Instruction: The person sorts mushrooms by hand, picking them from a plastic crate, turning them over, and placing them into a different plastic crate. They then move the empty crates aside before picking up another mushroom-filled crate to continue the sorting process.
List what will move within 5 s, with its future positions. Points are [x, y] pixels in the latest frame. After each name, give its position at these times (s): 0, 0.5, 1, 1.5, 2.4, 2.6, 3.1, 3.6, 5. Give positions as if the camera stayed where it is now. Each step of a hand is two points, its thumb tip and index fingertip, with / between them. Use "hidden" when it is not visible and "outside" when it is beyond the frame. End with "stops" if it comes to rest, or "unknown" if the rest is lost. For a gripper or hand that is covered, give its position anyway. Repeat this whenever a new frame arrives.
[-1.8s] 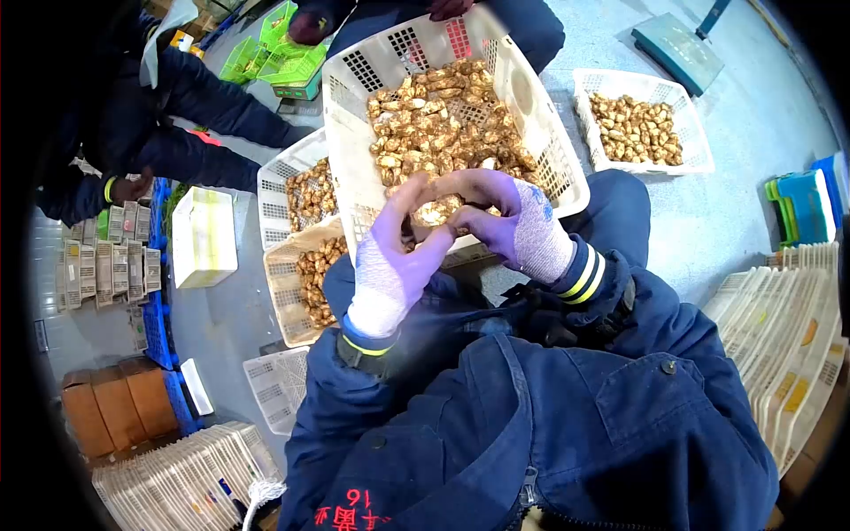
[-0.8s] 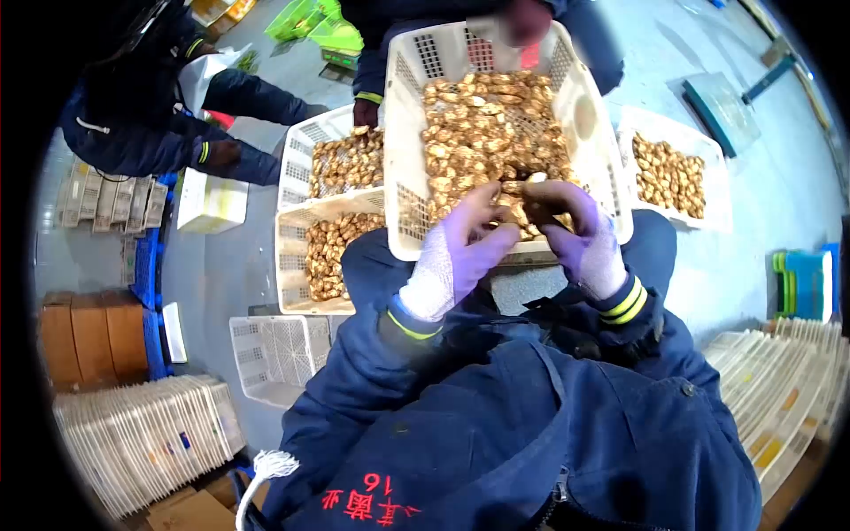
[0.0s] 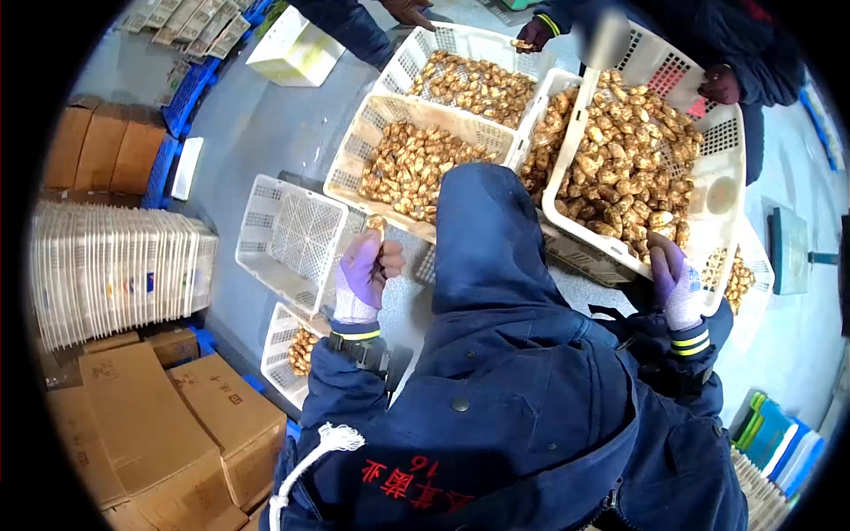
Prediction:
small white crate of mushrooms: [295, 353] [295, 353] [295, 353] [295, 353] [316, 368] [316, 363] [351, 372] [337, 308] [390, 269]
plump brown mushroom: [376, 224] [376, 214] [374, 247] [358, 257] hidden hidden hidden hidden hidden
left hand: [374, 236]/[384, 231] [375, 235]/[385, 227] [372, 256]/[378, 249] [360, 265]/[356, 254] [378, 359]/[374, 366] [376, 375]/[375, 377] [404, 409]/[397, 408] [386, 304]/[380, 309] [370, 201]/[370, 183]
right hand: [656, 252]/[654, 237] [657, 253]/[654, 238] [658, 252]/[654, 239] [656, 251]/[650, 239] [655, 251]/[648, 243] [657, 252]/[651, 244] [653, 250]/[646, 240] [653, 247]/[646, 237] [697, 258]/[695, 242]

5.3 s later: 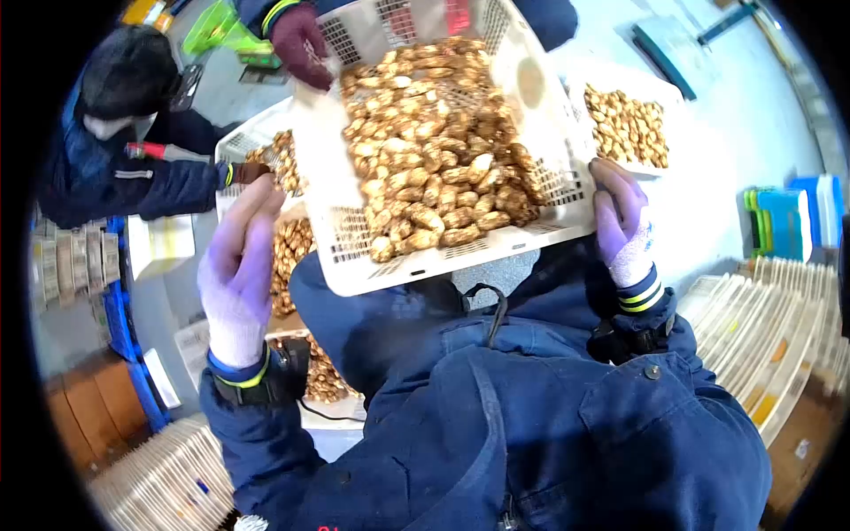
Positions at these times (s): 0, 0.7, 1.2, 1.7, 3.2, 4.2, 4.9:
brown mushroom: hidden hidden hidden hidden [470, 121] [241, 353] hidden
left hand: [264, 225]/[266, 190] [487, 144]/[488, 134] [504, 180]/[502, 167] [501, 134]/[487, 117] [477, 122]/[469, 127] [221, 343]/[228, 329] [280, 187]/[286, 169]
right hand: [602, 196]/[595, 173] [627, 227]/[628, 195] [625, 225]/[626, 192] [623, 222]/[620, 189] [619, 225]/[616, 191] [610, 215]/[602, 194] [609, 222]/[607, 190]

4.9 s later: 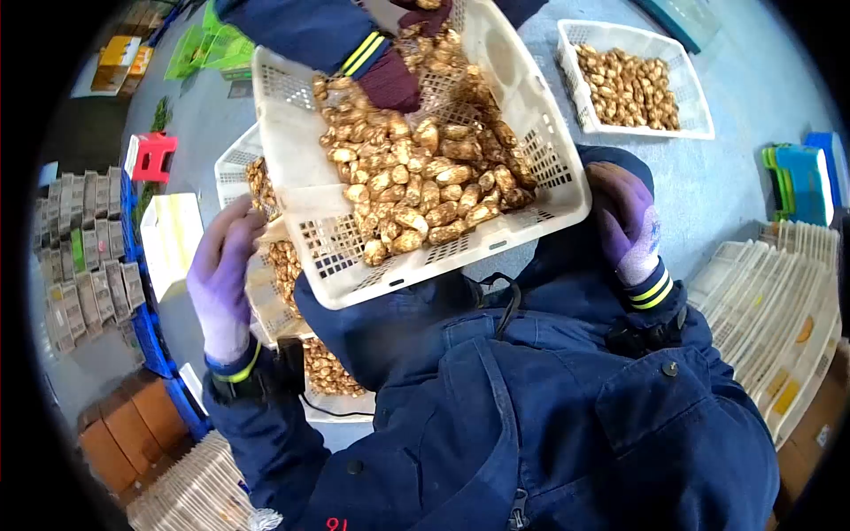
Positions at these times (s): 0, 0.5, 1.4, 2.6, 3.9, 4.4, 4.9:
few brown mushrooms: hidden hidden hidden hidden [353, 115] [247, 303] hidden
left hand: [242, 230]/[249, 207] [430, 166]/[431, 142] [446, 173]/[453, 157] [422, 83]/[424, 67] [363, 76]/[372, 79] [220, 283]/[241, 279] [226, 292]/[220, 278]
right hand: [603, 207]/[596, 170] [619, 209]/[611, 171] [611, 206]/[602, 169] [615, 206]/[607, 167] [611, 201]/[601, 162] [604, 202]/[593, 167] [602, 190]/[592, 166]

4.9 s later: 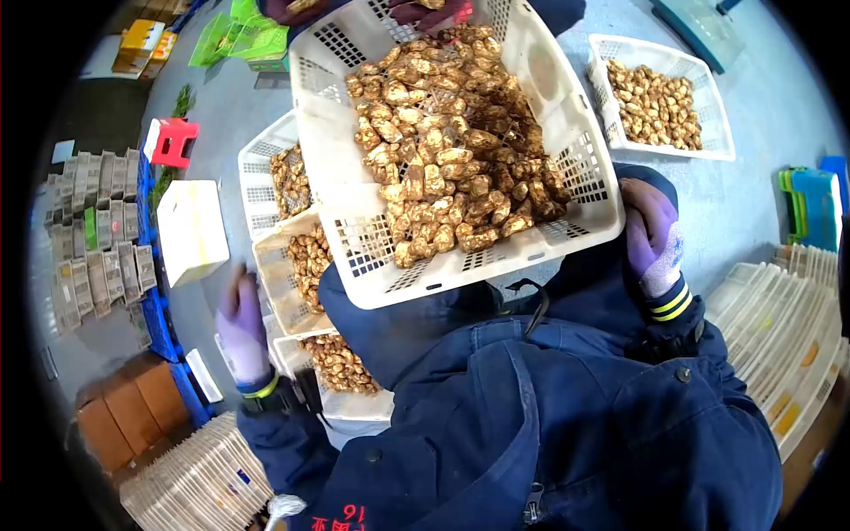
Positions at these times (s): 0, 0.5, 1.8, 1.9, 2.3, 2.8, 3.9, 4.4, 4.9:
left hand: [253, 285]/[246, 270] [437, 189]/[423, 169] [428, 131]/[457, 114] [429, 140]/[448, 130] [441, 192]/[430, 178] [438, 184]/[439, 162] [435, 213]/[432, 191] [444, 183]/[446, 159] [425, 170]/[439, 145]
right hand: [635, 210]/[628, 187] [648, 216]/[644, 189] [645, 216]/[641, 189] [646, 216]/[642, 189] [647, 216]/[642, 187] [642, 225]/[637, 189] [639, 228]/[637, 191] [646, 222]/[642, 189] [643, 219]/[637, 190]

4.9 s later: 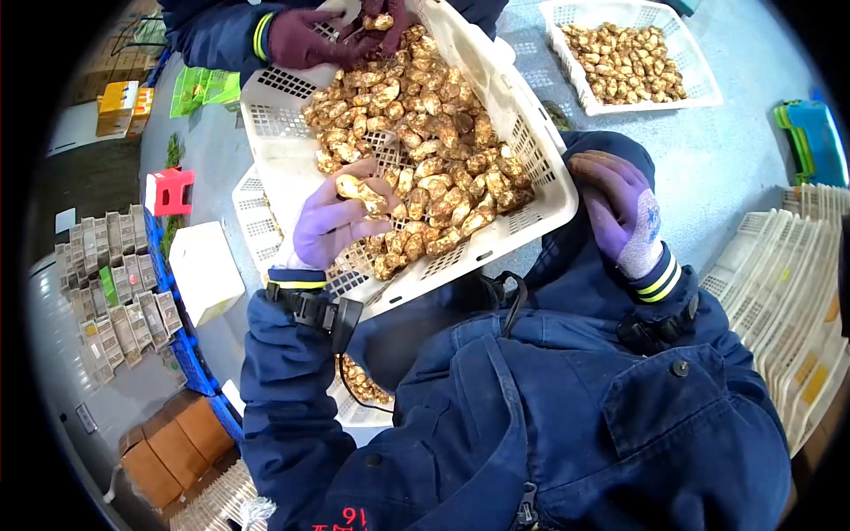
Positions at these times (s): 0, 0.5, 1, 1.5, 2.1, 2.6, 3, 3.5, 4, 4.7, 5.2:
handful of long pale mushrooms: [360, 192] [382, 132] hidden hidden [380, 94] [333, 242] [347, 263] [330, 276] [327, 265] [329, 254] [321, 261]
left hand: [355, 197]/[372, 165] [392, 135]/[397, 120] [429, 163]/[427, 145] [382, 112]/[379, 98] [374, 103]/[383, 95] [329, 247]/[346, 225] [353, 273]/[348, 245] [311, 252]/[330, 243] [309, 259]/[328, 226] [309, 244]/[333, 223] [301, 245]/[328, 227]
right hand: [595, 194]/[580, 163] [605, 196]/[592, 161] [601, 200]/[584, 157] [602, 201]/[585, 158] [597, 201]/[579, 156] [589, 161]/[568, 127] [381, 156]/[368, 145] [377, 154]/[376, 148] [335, 173]/[321, 153] [292, 184]/[295, 166] [318, 130]/[311, 123]

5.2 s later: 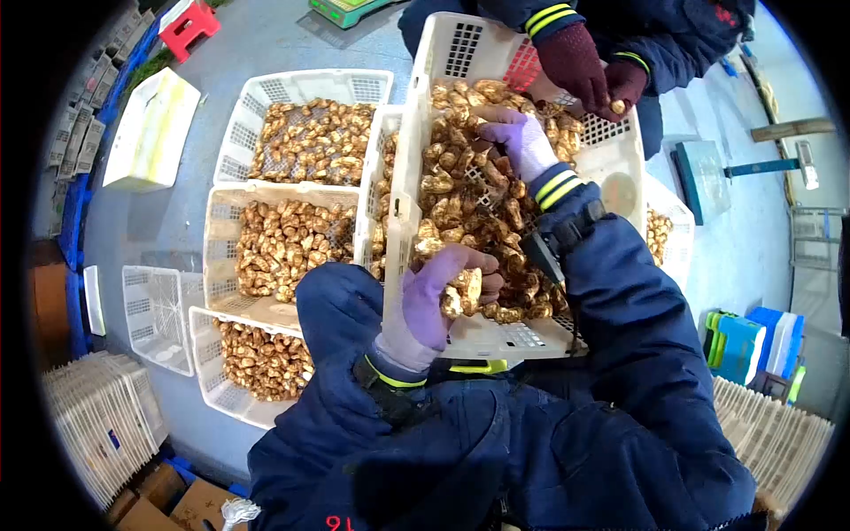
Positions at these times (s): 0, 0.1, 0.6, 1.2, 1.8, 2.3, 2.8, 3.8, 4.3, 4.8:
handful of long pale mushrooms: [456, 280] [457, 278] [449, 303] [407, 331] [342, 314] [246, 397] hidden hidden hidden hidden
small bunch of pale mushrooms: hidden hidden hidden hidden hidden hidden hidden [450, 178] [461, 241] [463, 270]
left hand: [453, 249]/[480, 251] [449, 249]/[474, 232] [472, 294]/[464, 243] [435, 338]/[422, 296] [347, 317]/[336, 277] [248, 393]/[241, 388] [206, 299]/[197, 282] [461, 284]/[457, 260] [459, 252]/[454, 216] [464, 261]/[469, 226]
right hand: [482, 132]/[471, 115] [506, 142]/[486, 128] [511, 257]/[493, 225] [455, 330]/[446, 296] [512, 252]/[494, 213] [510, 212]/[490, 198] [460, 198]/[430, 171] [476, 221]/[461, 200] [486, 233]/[476, 202] [457, 197]/[440, 180]

